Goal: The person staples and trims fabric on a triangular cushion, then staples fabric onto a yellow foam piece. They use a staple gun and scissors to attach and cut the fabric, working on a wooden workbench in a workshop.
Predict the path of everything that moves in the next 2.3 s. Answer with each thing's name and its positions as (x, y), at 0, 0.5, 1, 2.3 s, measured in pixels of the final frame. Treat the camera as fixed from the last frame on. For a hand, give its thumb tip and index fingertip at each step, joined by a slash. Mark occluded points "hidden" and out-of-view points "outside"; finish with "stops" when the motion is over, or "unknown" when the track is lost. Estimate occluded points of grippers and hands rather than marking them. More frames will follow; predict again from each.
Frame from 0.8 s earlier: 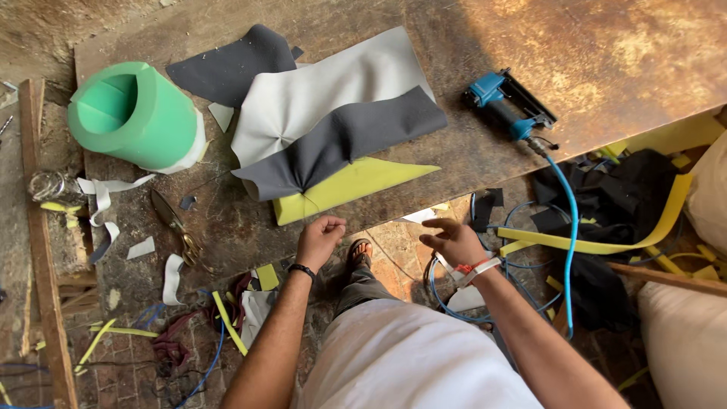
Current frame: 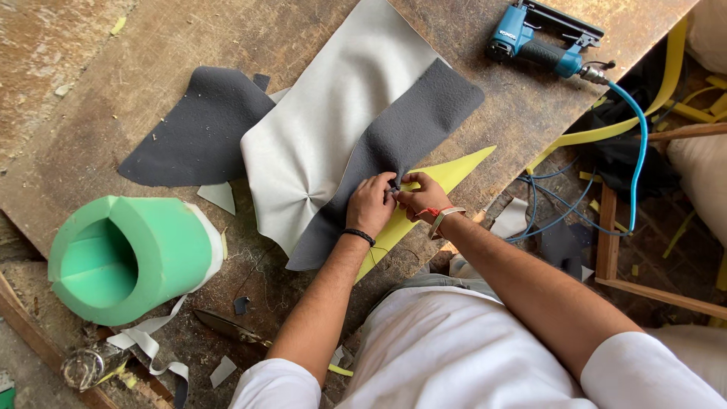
long dark gray fabric piece: (384, 151) (398, 153) (398, 151) (402, 155)
thin black thread: (396, 193) (418, 194) (413, 188) (423, 188)
left hand: (390, 196)/(391, 174) (387, 191)/(389, 180) (398, 193)/(394, 182) (414, 199)/(413, 179)
right hand: (395, 190)/(402, 179) (426, 193)/(434, 206) (410, 204)/(416, 173) (433, 185)/(438, 181)

